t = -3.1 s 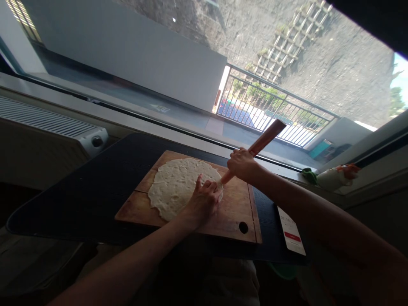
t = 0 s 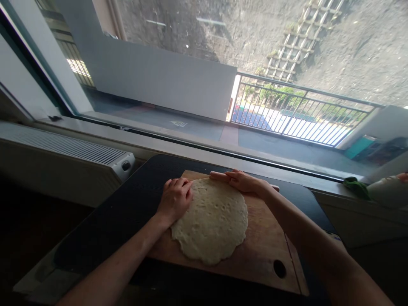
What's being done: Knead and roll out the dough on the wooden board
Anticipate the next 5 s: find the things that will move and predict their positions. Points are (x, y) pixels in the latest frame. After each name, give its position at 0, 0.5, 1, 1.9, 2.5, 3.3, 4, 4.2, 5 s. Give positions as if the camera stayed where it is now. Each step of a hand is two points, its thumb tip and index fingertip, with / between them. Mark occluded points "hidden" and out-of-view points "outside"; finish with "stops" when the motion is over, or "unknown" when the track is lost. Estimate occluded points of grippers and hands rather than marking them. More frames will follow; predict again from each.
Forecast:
wooden rolling pin: (244, 182) (239, 180) (234, 179) (209, 173) (214, 175) (223, 216) (221, 297) (229, 284) (222, 258)
left hand: (191, 189)/(194, 184) (191, 190)/(194, 184) (191, 189)/(195, 184) (175, 204)/(181, 199) (174, 205)/(180, 201) (166, 206)/(174, 203) (170, 208)/(186, 201) (170, 209)/(186, 201) (170, 195)/(179, 192)
right hand: (229, 180)/(225, 177) (227, 179)/(222, 177) (219, 178)/(215, 178) (202, 178)/(197, 179) (207, 178)/(201, 178) (209, 218)/(199, 211) (197, 277)/(184, 249) (198, 273)/(185, 249) (190, 248)/(187, 238)

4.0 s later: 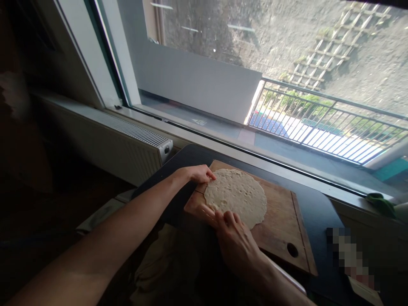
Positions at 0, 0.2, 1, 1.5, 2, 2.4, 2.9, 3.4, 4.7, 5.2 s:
wooden rolling pin: (245, 247) (252, 239) (247, 222) (261, 235) (271, 240) (273, 228) (281, 239) (271, 226) (282, 207) (282, 205)
left hand: (206, 182)/(215, 181) (206, 182)/(216, 181) (206, 173)/(210, 173) (211, 185)/(216, 182) (223, 196)/(229, 182) (224, 200)/(230, 182) (225, 200)/(229, 182) (226, 200)/(229, 182) (229, 209)/(230, 182) (240, 210)/(244, 197)
right hand: (227, 231)/(218, 211) (228, 228)/(218, 211) (223, 210)/(219, 204) (235, 225)/(225, 212) (254, 237)/(242, 223) (257, 232)/(247, 218) (262, 240)/(250, 228) (261, 231)/(249, 222) (272, 212)/(261, 203) (279, 211)/(266, 205)

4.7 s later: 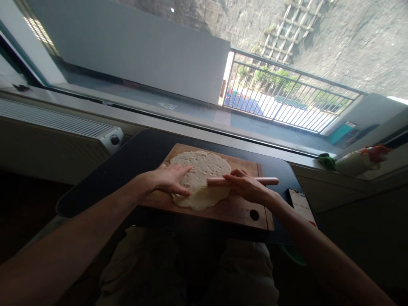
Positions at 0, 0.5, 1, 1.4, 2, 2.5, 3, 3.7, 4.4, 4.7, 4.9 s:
wooden rolling pin: (243, 182) (243, 180) (242, 205) (248, 185) (250, 178) (251, 182) (251, 175) (252, 175) (251, 173) (251, 174) (248, 182)
left hand: (191, 195)/(193, 167) (203, 193)/(208, 180) (206, 192)/(205, 175) (207, 192)/(206, 175) (213, 176)/(208, 163) (215, 179)/(216, 171) (214, 180)/(216, 174) (214, 180)/(216, 175) (214, 180)/(215, 175) (214, 180)/(216, 176) (210, 170)/(211, 172)
right hand: (235, 189)/(224, 182) (240, 186)/(228, 183) (235, 179)/(236, 178) (233, 170)/(233, 168) (229, 163)/(227, 161) (230, 162)/(228, 163) (229, 157)/(234, 153) (228, 157)/(233, 153) (230, 154)/(235, 152) (228, 156)/(232, 154) (224, 161)/(227, 155)

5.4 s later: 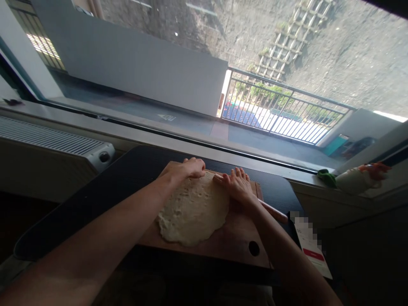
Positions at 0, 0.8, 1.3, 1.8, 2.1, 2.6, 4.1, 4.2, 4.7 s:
wooden rolling pin: (249, 198) (248, 198) (244, 218) (263, 223) (261, 220) (259, 228) (258, 237) (259, 219) (258, 238)
left hand: (205, 174)/(204, 174) (207, 176)/(206, 175) (214, 177)/(210, 177) (218, 181)/(218, 181) stops
right hand: (224, 181)/(230, 175) (225, 179)/(231, 174) (219, 210)/(222, 192) (236, 206)/(232, 198) (230, 198)/(233, 187) (226, 203)/(231, 187) (224, 224)/(230, 199) (228, 219)/(235, 198) (222, 230)/(229, 202)

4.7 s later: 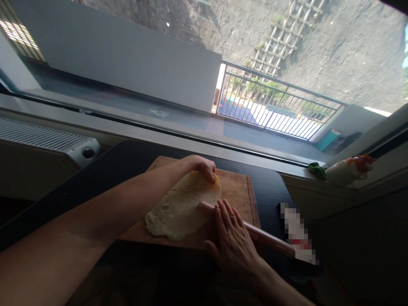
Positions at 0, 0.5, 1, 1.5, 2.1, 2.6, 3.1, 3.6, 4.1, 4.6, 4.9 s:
wooden rolling pin: (245, 228) (248, 210) (250, 219) (253, 211) (253, 212) (252, 214) (250, 209) (254, 206) (249, 219) (247, 202) (246, 214)
flat round sheet of dough: (182, 205) (184, 202) (181, 203) (180, 200) (181, 199) (177, 199) (174, 197) (181, 209) stops
left hand: (213, 184)/(213, 183) (215, 184)/(215, 183) (211, 187)/(214, 185) (196, 171)/(193, 171) (179, 178)/(180, 175) (164, 176)/(161, 174) (186, 234)/(193, 221) (213, 216)/(201, 217) (205, 181)/(204, 178) (207, 178)/(206, 180) (207, 178)/(206, 180)
right hand: (211, 221)/(219, 194) (212, 208)/(224, 187) (235, 214)/(228, 203) (241, 204)/(236, 195) (241, 205)/(236, 196) (239, 204)/(236, 195) (237, 201)/(234, 199) (238, 206)/(232, 200) (217, 211)/(221, 191) (216, 195)/(224, 181) (212, 210)/(219, 188)

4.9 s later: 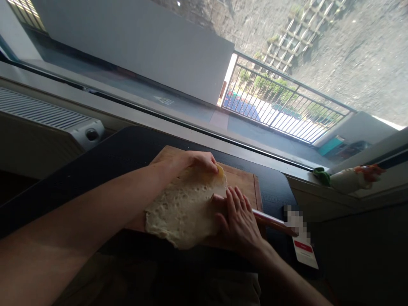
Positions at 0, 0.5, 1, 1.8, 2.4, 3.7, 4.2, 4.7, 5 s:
wooden rolling pin: (254, 215) (253, 197) (252, 211) (251, 216) (255, 206) (240, 207) (242, 192) (239, 194) (239, 189)
flat round sheet of dough: (186, 206) (187, 206) (185, 207) (186, 206) (190, 202) (183, 197) stops
left hand: (216, 175)/(214, 176) (216, 175)/(214, 176) (218, 174)/(215, 174) (224, 170)/(219, 172) (218, 176)/(218, 177) (206, 166)/(203, 165) (205, 164)/(206, 165) (206, 165)/(205, 165) (212, 168)/(205, 167)
right hand: (218, 207)/(226, 185) (222, 188)/(230, 177) (218, 199)/(227, 180) (216, 205)/(227, 183) (224, 198)/(232, 182) (206, 194)/(215, 174) (210, 180)/(222, 168) (206, 188)/(219, 170) (212, 188)/(217, 173)

